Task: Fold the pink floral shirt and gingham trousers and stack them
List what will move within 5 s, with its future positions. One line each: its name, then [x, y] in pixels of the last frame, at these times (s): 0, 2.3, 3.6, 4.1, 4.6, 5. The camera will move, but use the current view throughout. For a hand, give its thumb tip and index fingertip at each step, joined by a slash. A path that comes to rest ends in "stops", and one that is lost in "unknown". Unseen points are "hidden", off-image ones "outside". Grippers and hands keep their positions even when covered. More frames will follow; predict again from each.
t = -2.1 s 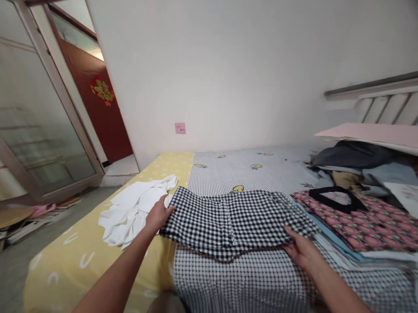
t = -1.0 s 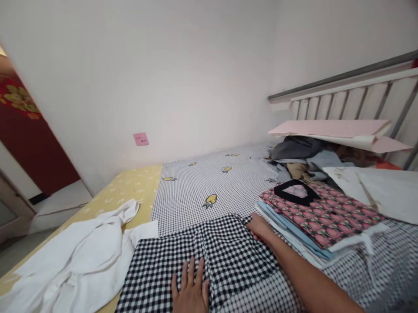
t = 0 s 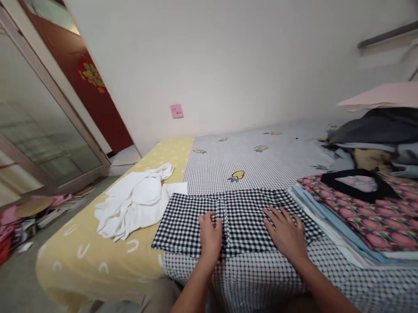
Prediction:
black-and-white gingham trousers: [230, 222] [230, 222] [224, 221] [190, 217] [196, 227] [196, 227]
left hand: [219, 220]/[214, 214] [190, 210]/[185, 202] [226, 233]/[224, 219] [233, 238]/[230, 226] [229, 236]/[229, 222] [230, 269]/[228, 257]
right hand: [266, 221]/[264, 210] [271, 228]/[264, 212] [288, 222]/[292, 221] [193, 221]/[189, 217] [206, 225]/[203, 215] [209, 232]/[207, 223]

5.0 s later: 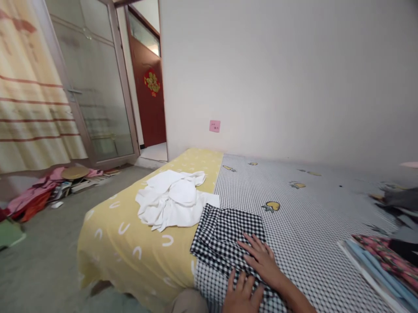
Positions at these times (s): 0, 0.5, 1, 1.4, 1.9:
left hand: [263, 304]/[259, 290] [231, 227]/[232, 214] [224, 229]/[226, 217] [226, 227]/[226, 215] [214, 233]/[216, 222]
right hand: [242, 253]/[237, 242] [242, 262]/[235, 245] [230, 220]/[232, 212] [237, 221]/[240, 212] [265, 308]/[260, 277]

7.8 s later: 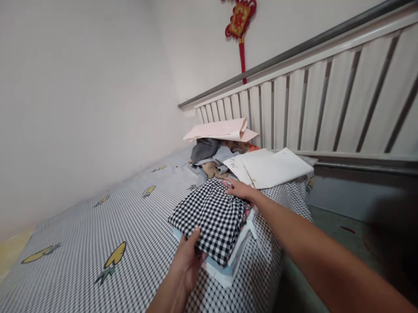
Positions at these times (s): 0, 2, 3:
black-and-white gingham trousers: [210, 216] [217, 209] [213, 212]
left hand: [200, 228]/[196, 226] [217, 230]/[209, 225] unknown

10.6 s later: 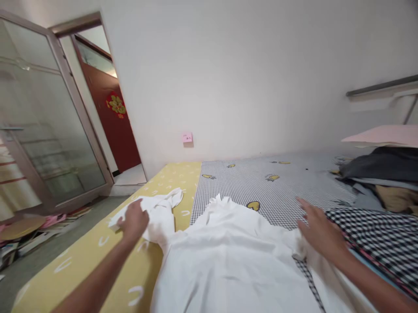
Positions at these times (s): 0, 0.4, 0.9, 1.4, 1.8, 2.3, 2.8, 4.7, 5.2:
white long-sleeved shirt: [229, 261] [229, 261] [228, 256] [231, 257] [238, 268] [238, 268] [235, 279] [246, 302] [239, 283]
left hand: [154, 208]/[152, 202] [215, 253]/[216, 240] [193, 215]/[195, 209] [207, 206]/[205, 209] [215, 228]/[221, 215] outside/[175, 301] outside outside unknown

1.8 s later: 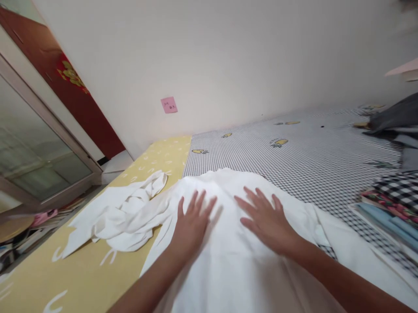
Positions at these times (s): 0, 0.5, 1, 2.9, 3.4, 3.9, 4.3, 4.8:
white long-sleeved shirt: [232, 239] [232, 239] [235, 265] outside [239, 297] [229, 274] stops
left hand: [203, 222]/[211, 203] outside outside unknown
right hand: [247, 216]/[238, 199] [284, 292]/[269, 268] outside unknown

